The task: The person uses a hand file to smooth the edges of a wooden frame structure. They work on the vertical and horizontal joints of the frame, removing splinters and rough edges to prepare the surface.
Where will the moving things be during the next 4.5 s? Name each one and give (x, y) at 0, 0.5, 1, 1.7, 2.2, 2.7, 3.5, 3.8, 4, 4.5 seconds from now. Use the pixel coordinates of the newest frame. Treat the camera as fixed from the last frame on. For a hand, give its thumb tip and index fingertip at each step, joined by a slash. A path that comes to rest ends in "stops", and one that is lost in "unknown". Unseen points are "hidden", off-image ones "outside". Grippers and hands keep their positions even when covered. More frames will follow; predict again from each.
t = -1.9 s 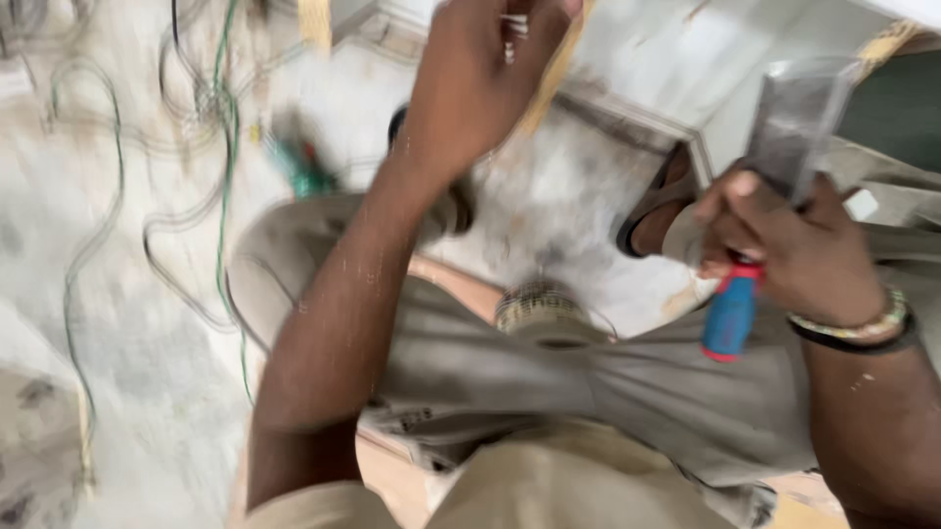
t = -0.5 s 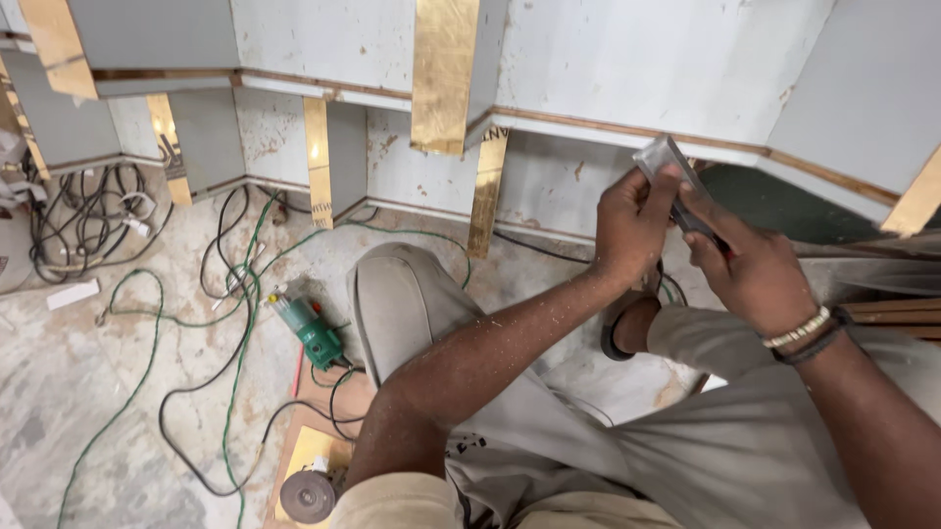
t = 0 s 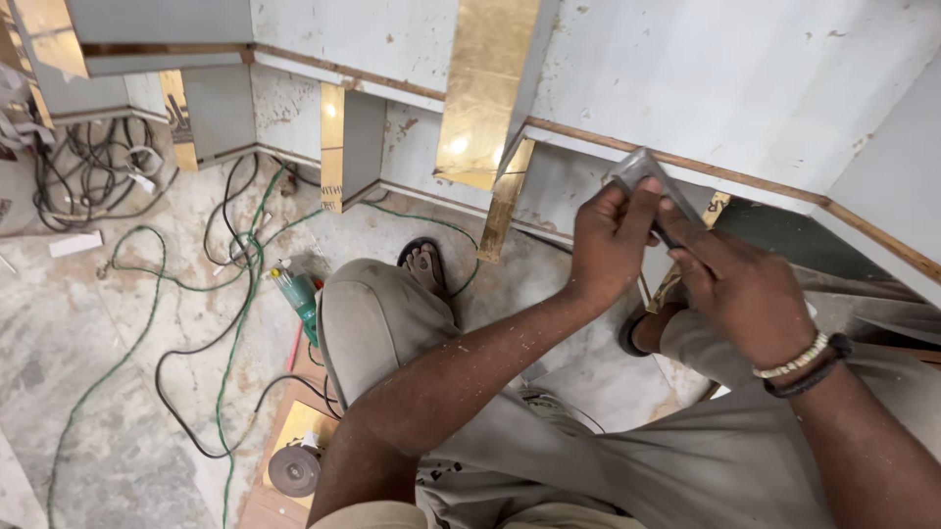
metal hand file with blue and red handle: (697, 242) (677, 232) (682, 238) (684, 234) (691, 238) (711, 236) (670, 230) (699, 242) (700, 236) (717, 231)
left hand: (653, 188)/(665, 207) (631, 182)/(646, 210) (634, 186)/(635, 222) (639, 185)/(648, 212) (632, 186)/(643, 197) (654, 179)/(656, 195) (622, 177)/(632, 212) (645, 186)/(650, 217) (633, 184)/(643, 200) (600, 168)/(588, 172)
right hand: (677, 259)/(669, 212) (665, 258)/(648, 202) (663, 254)/(645, 201) (660, 250)/(652, 199) (657, 248)/(643, 200) (682, 250)/(664, 194) (651, 247)/(629, 189) (676, 257)/(654, 202) (673, 249)/(650, 199) (694, 238)/(704, 183)

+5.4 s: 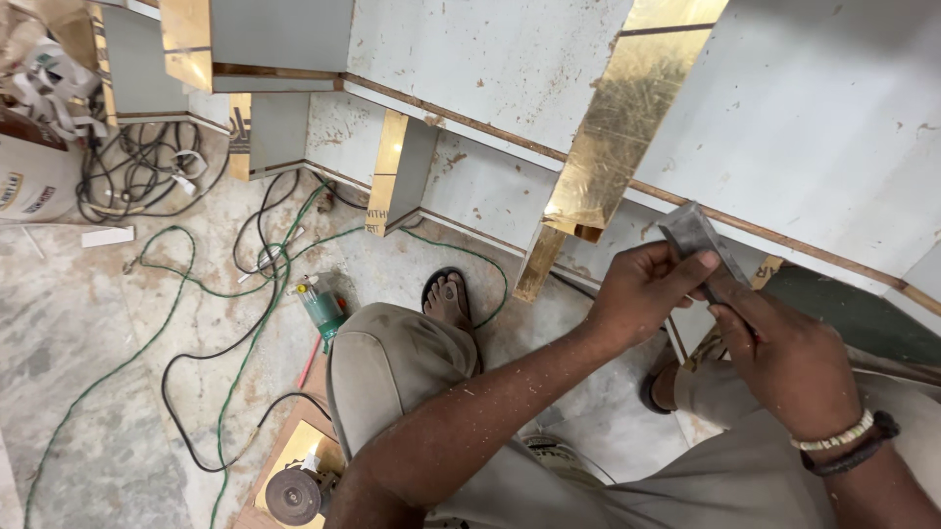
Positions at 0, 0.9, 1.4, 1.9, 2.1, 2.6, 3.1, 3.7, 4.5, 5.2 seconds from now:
metal hand file with blue and red handle: (738, 301) (755, 295) (737, 288) (763, 301) (751, 301) (730, 277) (752, 292) (726, 286) (731, 279) (834, 366)
left hand: (706, 259)/(700, 280) (696, 240)/(709, 257) (675, 237)/(684, 255) (705, 244)/(712, 270) (705, 243)/(711, 271) (687, 225)/(695, 252) (707, 243)/(720, 258) (680, 237)/(687, 259) (672, 232)/(682, 252) (627, 207)/(628, 224)
right hand: (712, 315)/(715, 278) (720, 305)/(708, 248) (711, 306)/(694, 249) (734, 317)/(718, 258) (740, 321)/(727, 268) (721, 299)/(705, 240) (740, 311)/(723, 251) (715, 305)/(701, 251) (715, 302)/(688, 241) (822, 359)/(865, 304)

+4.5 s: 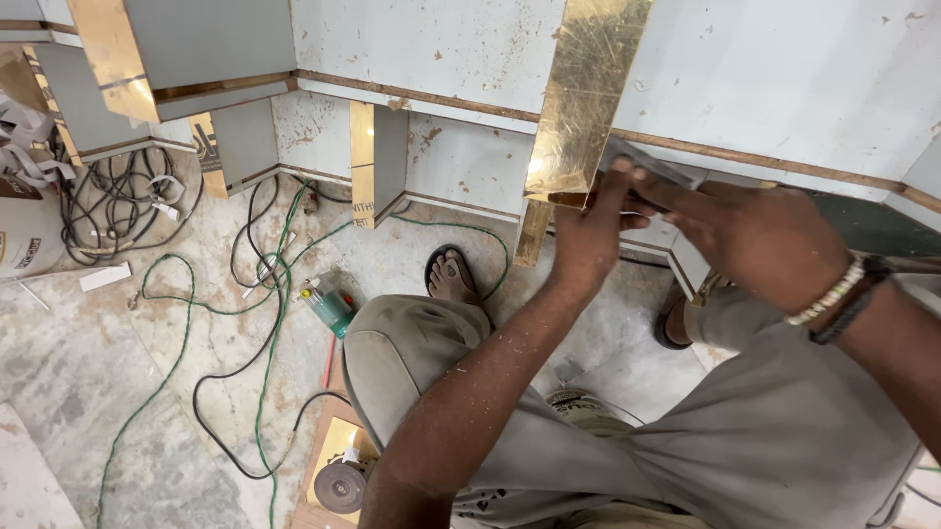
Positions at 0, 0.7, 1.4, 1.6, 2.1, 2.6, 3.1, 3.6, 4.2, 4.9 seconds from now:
metal hand file with blue and red handle: (691, 206) (804, 274) (804, 305) (809, 303) (803, 285) (793, 298) (823, 320) outside outside outside
left hand: (624, 169)/(638, 187) (572, 153)/(577, 170) (703, 189)/(685, 196) (717, 193)/(699, 200) (772, 203)/(753, 219) (803, 181)/(788, 213) (796, 171)/(780, 199) outside outside outside
right hand: (679, 233)/(641, 176) (792, 269)/(825, 205) (791, 299)/(799, 240) (799, 299)/(790, 275) (791, 272)/(790, 276) (775, 293)/(767, 286) (807, 352)/(783, 337) outside outside outside

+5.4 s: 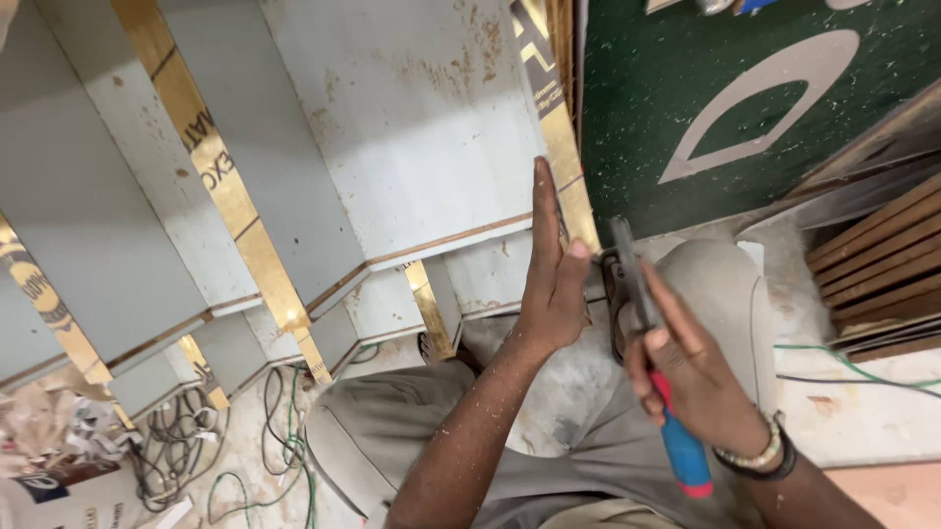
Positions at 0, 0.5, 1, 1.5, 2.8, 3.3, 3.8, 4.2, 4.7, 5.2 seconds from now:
metal hand file with blue and red handle: (654, 356) (669, 376) (676, 380) (662, 382) (637, 371) (633, 359) (634, 366) (649, 384) (641, 378) (645, 363)
left hand: (578, 237)/(538, 169) (566, 258)/(547, 195) (576, 259)/(560, 190) (581, 269)/(548, 183) (565, 269)/(536, 177) (565, 269)/(531, 179) (533, 199)/(518, 121) (536, 195)/(515, 116) (539, 194)/(518, 117) (547, 196)/(518, 118)
right hand: (651, 334)/(638, 271) (661, 369)/(633, 302) (666, 373)/(636, 305) (648, 375)/(629, 306) (629, 359)/(613, 285) (626, 346)/(613, 272) (624, 343)/(616, 279) (631, 351)/(624, 295) (623, 347)/(615, 279) (634, 340)/(626, 283)

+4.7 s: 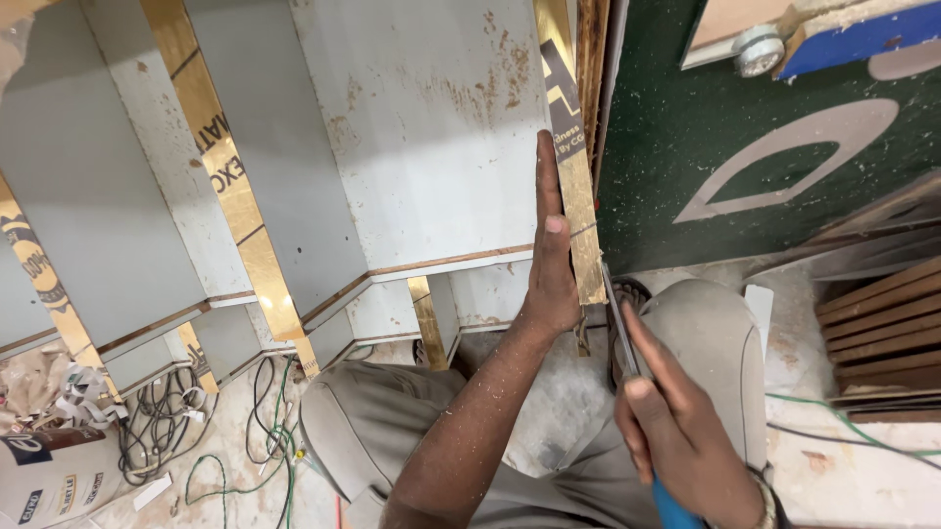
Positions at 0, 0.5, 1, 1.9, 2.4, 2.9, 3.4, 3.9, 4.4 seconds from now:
metal hand file with blue and red handle: (647, 404) (653, 390) (659, 392) (705, 331) (708, 319) (724, 314) (693, 336) (616, 351) (602, 355)
left hand: (555, 213)/(541, 138) (563, 216)/(541, 140) (564, 220)/(537, 143) (587, 239)/(583, 236) (585, 276)/(575, 278) (659, 362)/(640, 336) (607, 305)/(562, 280) (580, 303)/(552, 279) (586, 304)/(601, 327)
right hand: (630, 371)/(628, 303) (643, 365)/(638, 307) (648, 367)/(642, 310) (722, 295)/(715, 248) (722, 281)/(716, 240) (743, 280)/(744, 245) (701, 307)/(711, 270) (619, 316)/(604, 318) (593, 334)/(603, 328)

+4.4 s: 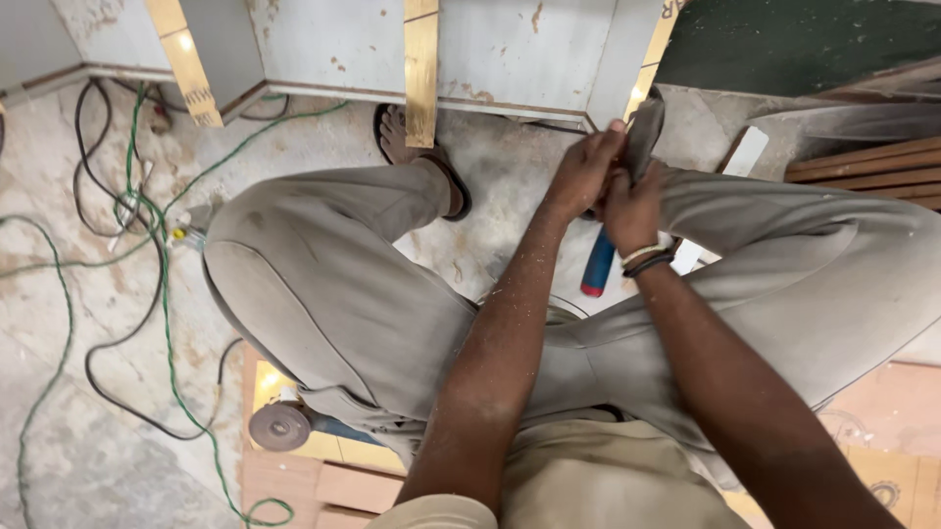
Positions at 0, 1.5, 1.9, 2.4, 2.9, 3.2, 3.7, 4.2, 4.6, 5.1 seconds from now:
metal hand file with blue and red handle: (620, 194) (659, 167) (654, 193) (614, 236) (594, 231) (589, 181) (604, 193) (598, 199) (586, 196) (577, 210)
left hand: (619, 126)/(621, 157) (601, 165)/(599, 169) (606, 164)/(595, 175) (604, 154)/(623, 164) (610, 171)/(606, 185) (533, 55)/(506, 51) outside outside (644, 13)/(640, 10) outside
right hand: (617, 167)/(628, 160) (656, 142)/(653, 139) (646, 174)/(642, 164) (593, 229)/(593, 196) (580, 225)/(580, 207) (577, 176)/(588, 174) (597, 182)/(605, 190) (588, 187)/(590, 188) (576, 181)/(578, 184) (568, 189)/(570, 197)

